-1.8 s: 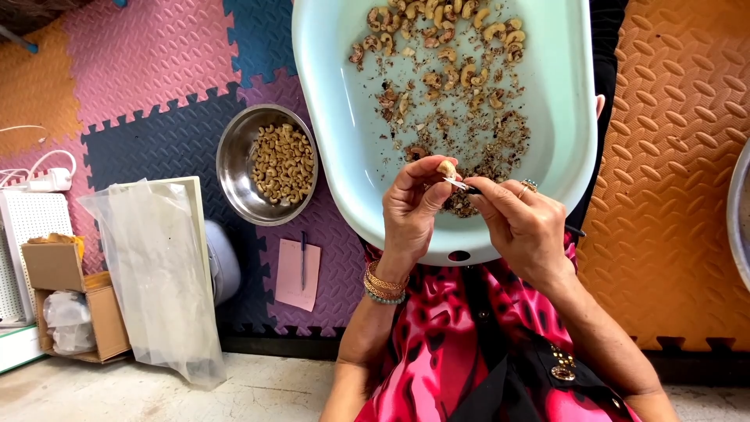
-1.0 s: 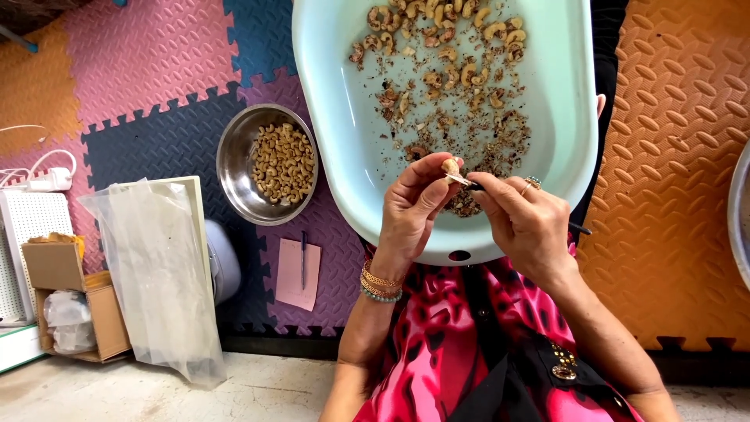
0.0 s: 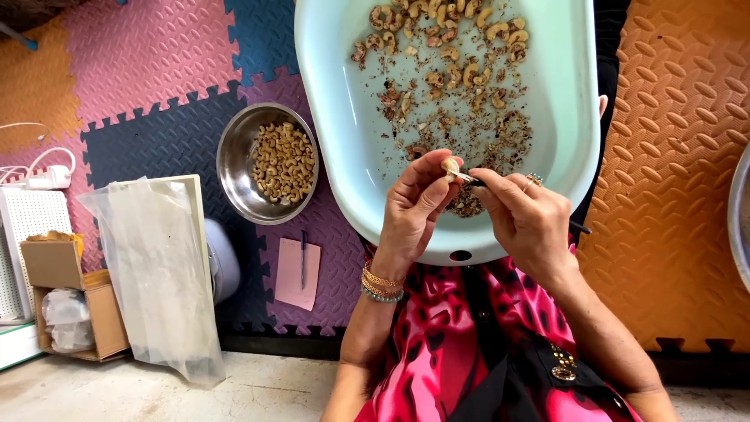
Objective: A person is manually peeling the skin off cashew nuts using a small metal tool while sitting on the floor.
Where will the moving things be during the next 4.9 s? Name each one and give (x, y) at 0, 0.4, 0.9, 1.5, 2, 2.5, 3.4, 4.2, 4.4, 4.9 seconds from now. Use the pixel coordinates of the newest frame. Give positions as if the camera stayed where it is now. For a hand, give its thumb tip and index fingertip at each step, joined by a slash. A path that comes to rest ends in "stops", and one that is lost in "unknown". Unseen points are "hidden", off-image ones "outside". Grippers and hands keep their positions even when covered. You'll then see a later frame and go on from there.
small black-handled peeling knife: (476, 182) (475, 186) (473, 180) (482, 161) (475, 179) (484, 174) (481, 177) (475, 177) (471, 174) (486, 163)
left hand: (444, 181)/(446, 152) (444, 178)/(444, 151) (444, 175)/(445, 152) (447, 177)/(443, 152) (452, 178)/(445, 150) (459, 187)/(450, 162) (454, 178)/(446, 149) (452, 177)/(443, 156) stops
right hand: (484, 184)/(474, 172) (483, 189)/(474, 175) (484, 185)/(477, 169) (490, 167)/(483, 154) (486, 181)/(478, 170) (492, 178)/(484, 166) (491, 181)/(479, 170) (486, 181)/(478, 168) (482, 178)/(472, 166) (492, 168)/(484, 156)

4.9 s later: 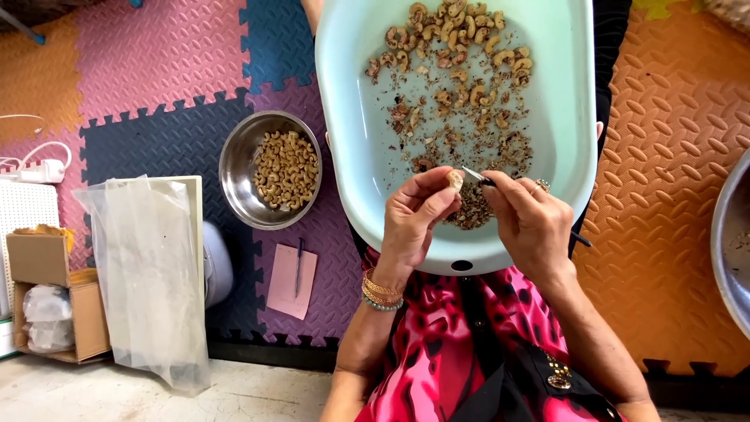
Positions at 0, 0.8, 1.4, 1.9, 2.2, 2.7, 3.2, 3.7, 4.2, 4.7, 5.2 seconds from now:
small black-handled peeling knife: (486, 182) (478, 194) (475, 193) (492, 179) (481, 194) (478, 192) (491, 185) (483, 197) (476, 196) (487, 195) (485, 192)
left hand: (450, 191)/(447, 170) (452, 189)/(443, 168) (459, 191)/(445, 172) (462, 199)/(451, 179) (460, 193)/(447, 171) (461, 192)/(448, 172) (462, 196)/(456, 173) (469, 198)/(455, 178) (464, 196)/(449, 181) (452, 188)/(452, 170) (456, 194)/(454, 177)
right hand: (492, 187)/(485, 175) (484, 197)/(475, 185) (480, 196)/(473, 186) (495, 184)/(487, 173) (486, 200)/(476, 188) (485, 196)/(478, 184) (500, 190)/(488, 180) (489, 201)/(480, 190) (486, 198)/(478, 186) (494, 201)/(484, 187) (496, 195)/(489, 181)

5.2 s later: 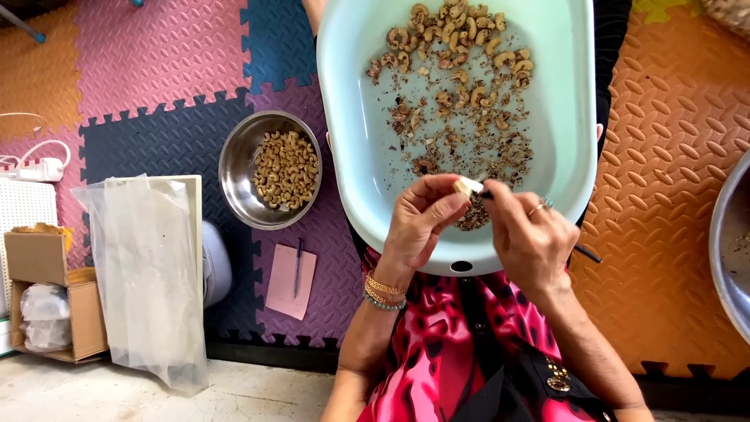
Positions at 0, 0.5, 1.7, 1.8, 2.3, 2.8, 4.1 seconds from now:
small black-handled peeling knife: (485, 193) (507, 211) (516, 136) (511, 136) (508, 139) (507, 139) (544, 135)
cashew nut: (463, 188) (470, 201) (481, 149) (481, 146) (479, 157) (481, 155) hidden
left hand: (456, 196)/(454, 178) (458, 205)/(467, 189) (481, 165)/(484, 138) (481, 165)/(483, 141) (481, 170)/(484, 153) (484, 170)/(484, 150) (310, 149)/(299, 136)
right hand: (496, 197)/(489, 183) (486, 205)/(482, 190) (500, 155)/(495, 130) (497, 156)/(494, 132) (495, 159)/(494, 138) (501, 161)/(497, 139) (535, 159)/(525, 142)

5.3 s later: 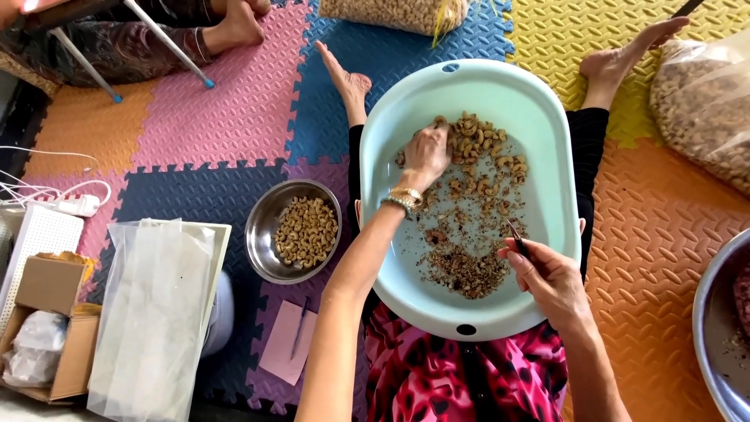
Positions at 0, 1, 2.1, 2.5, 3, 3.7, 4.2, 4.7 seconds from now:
small black-handled peeling knife: (520, 246) (528, 244) (522, 250) (510, 253) stops
cashew nut: hidden (498, 238) (476, 243) (477, 235) (482, 238) (484, 243) (486, 234) (487, 231)
left hand: (444, 148)/(445, 136) (488, 244)/(498, 232) (461, 251)/(469, 232) (467, 242)/(472, 223) (473, 247)/(475, 227) (474, 252)/(478, 233) (479, 247)/(481, 226) (481, 245)/(480, 223)

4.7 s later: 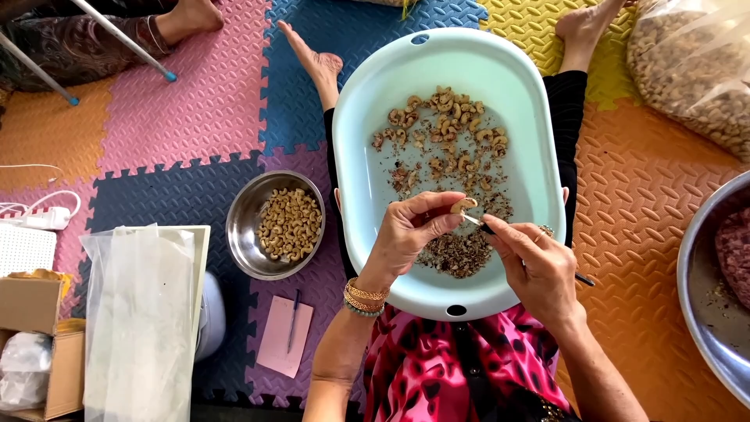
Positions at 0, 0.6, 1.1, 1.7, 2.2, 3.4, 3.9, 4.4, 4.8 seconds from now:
small black-handled peeling knife: (485, 227) (478, 217) (470, 210) (479, 215) (478, 210) (478, 198) stops
cashew nut: (465, 204) (459, 198) (452, 196) (448, 194) (457, 195) (462, 186) (456, 185) stops
left hand: (460, 219)/(458, 196) (456, 213)/(453, 192) (447, 212)/(447, 190) (441, 211)/(441, 186) (452, 210)/(447, 190) (455, 204)/(455, 179) (447, 201)/(449, 178) stops
right hand: (497, 233)/(485, 220) (491, 223)/(480, 211) (485, 222)/(477, 207) (488, 230)/(486, 206) (487, 225)/(482, 204) (491, 215)/(482, 198) (487, 213)/(477, 194) (487, 211)/(475, 194) (481, 213)/(478, 191)

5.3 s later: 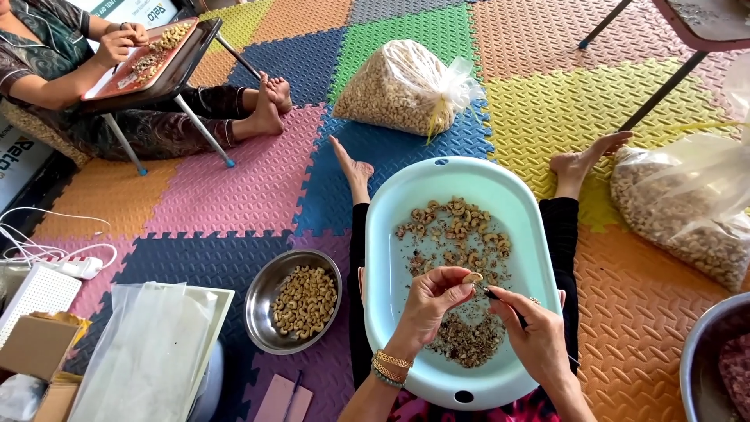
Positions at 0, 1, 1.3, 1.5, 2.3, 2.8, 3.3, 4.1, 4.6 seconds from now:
left hand: (466, 290)/(467, 273) (475, 296)/(475, 271) (480, 299)/(475, 279) (482, 299)/(476, 281) (477, 296)/(473, 282) (482, 297)/(474, 289) (481, 296)/(473, 292) (471, 298)/(464, 294) (472, 298)/(463, 294)

